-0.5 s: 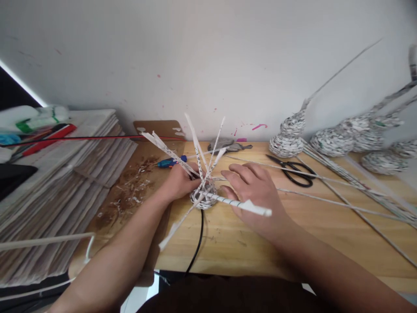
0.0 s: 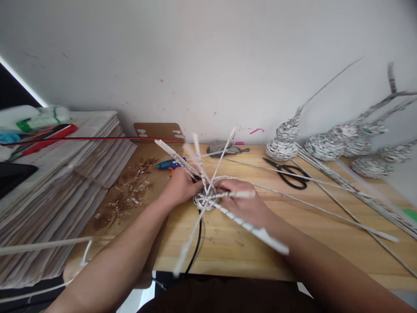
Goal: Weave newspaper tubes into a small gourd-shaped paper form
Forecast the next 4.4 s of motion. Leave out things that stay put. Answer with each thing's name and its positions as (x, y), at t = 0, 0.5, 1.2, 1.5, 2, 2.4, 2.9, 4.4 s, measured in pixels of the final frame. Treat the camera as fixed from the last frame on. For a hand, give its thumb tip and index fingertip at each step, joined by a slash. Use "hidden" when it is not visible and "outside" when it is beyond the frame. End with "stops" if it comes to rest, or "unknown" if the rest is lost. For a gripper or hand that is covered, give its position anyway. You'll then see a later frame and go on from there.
unfinished woven newspaper gourd with spokes: (207, 197) (212, 198) (217, 198) (217, 199) (221, 201) (221, 201) (219, 199) (216, 200)
left hand: (208, 181)/(209, 183) (214, 183)/(212, 183) (214, 181)/(214, 186) (215, 181)/(214, 188) (216, 184)/(222, 187) (219, 185)/(224, 189) (216, 185)/(216, 192) (216, 185)/(217, 185)
right hand: (219, 189)/(213, 194) (219, 187)/(217, 187) (224, 183)/(223, 187) (225, 179)/(223, 173) (238, 167)/(240, 170) (231, 182)/(233, 179) (226, 199)/(227, 179) (225, 189)/(229, 193)

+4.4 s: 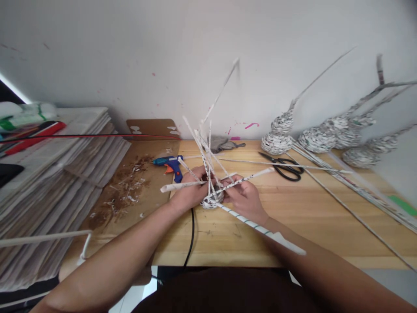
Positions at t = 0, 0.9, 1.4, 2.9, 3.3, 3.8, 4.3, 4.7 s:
right hand: (221, 183)/(226, 187) (256, 170)/(259, 159) (240, 180)/(238, 179) (226, 187)/(224, 189) (223, 188)/(220, 191) (224, 189)/(222, 190) (225, 189)/(222, 189) (230, 191)/(225, 192)

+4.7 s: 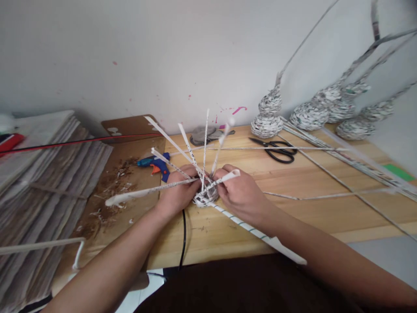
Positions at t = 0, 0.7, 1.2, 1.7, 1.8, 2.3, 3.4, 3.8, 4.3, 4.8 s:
left hand: (205, 178)/(210, 177) (206, 180)/(210, 180) (206, 183)/(209, 184) (207, 183)/(210, 184) (207, 183)/(211, 184) (203, 185)/(210, 185) (204, 182)/(209, 182) (203, 184)/(211, 186) (204, 187)/(207, 174) (200, 177)/(202, 175)
right hand: (221, 183)/(215, 185) (212, 181)/(212, 185) (218, 185)/(220, 181) (220, 185)/(220, 186) (221, 185)/(220, 187) (219, 193)/(214, 191) (220, 176)/(222, 181) (218, 186)/(217, 185) (222, 190)/(218, 186) (219, 190)/(221, 191)

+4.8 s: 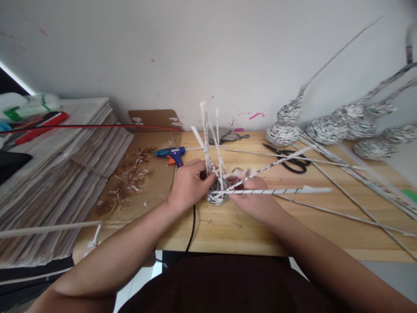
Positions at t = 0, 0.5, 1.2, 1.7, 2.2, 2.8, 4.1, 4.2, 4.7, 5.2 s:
unfinished woven newspaper gourd with spokes: (217, 191) (217, 190) (219, 196) (217, 193) (219, 182) (222, 182) (225, 175) (225, 175) (217, 166) (210, 159)
left hand: (214, 173)/(216, 172) (216, 173)/(219, 164) (221, 185)/(222, 183) (216, 176)/(218, 178) (217, 171)/(214, 170) (217, 173)/(216, 172) (222, 167)/(221, 164) (223, 168)/(222, 165) (213, 157)/(212, 154) (218, 155)/(216, 152)
right hand: (230, 188)/(232, 189) (230, 188)/(230, 185) (228, 186)/(226, 191) (231, 182)/(227, 182) (211, 202)/(221, 170) (209, 205)/(222, 173) (222, 189)/(221, 168) (219, 192)/(220, 169) (217, 196)/(219, 165) (215, 191)/(215, 188)

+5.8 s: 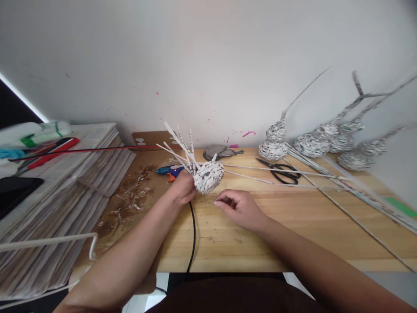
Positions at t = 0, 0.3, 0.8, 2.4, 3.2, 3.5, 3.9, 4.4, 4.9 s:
unfinished woven newspaper gourd with spokes: (208, 177) (214, 183) (220, 187) (223, 194) (215, 189) (216, 193) (217, 195) (217, 196) (220, 199)
left hand: (213, 169)/(212, 169) (211, 173)/(210, 173) (215, 177)/(217, 178) (216, 184)/(222, 184) (209, 180)/(212, 179) (214, 182)/(214, 182) (215, 184)/(215, 185) (217, 185)/(215, 188) (220, 187)/(220, 188)
right hand: (215, 205)/(216, 204) (219, 197)/(218, 182) (223, 192)/(224, 180) unknown

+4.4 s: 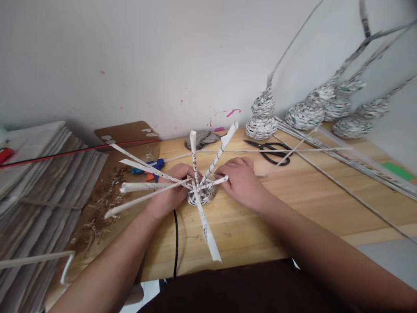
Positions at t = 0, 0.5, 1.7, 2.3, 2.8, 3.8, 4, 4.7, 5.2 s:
unfinished woven newspaper gourd with spokes: (201, 191) (203, 194) (207, 199) (203, 198) (206, 202) (213, 208) (211, 208) (204, 194) (209, 198)
left hand: (198, 179)/(198, 182) (202, 181)/(202, 183) (209, 202)/(214, 194) (203, 183)/(206, 187) (206, 186)/(206, 189) (208, 192)/(207, 197) (210, 189)/(211, 194) (197, 179)/(199, 179) (204, 182)/(207, 183)
right hand: (219, 175)/(216, 175) (217, 181)/(214, 184) (220, 190)/(217, 192) (215, 194)/(213, 196) (212, 191)/(209, 191) (208, 197)/(209, 202) (205, 185)/(212, 197) (210, 182)/(207, 176) (227, 159)/(225, 158)

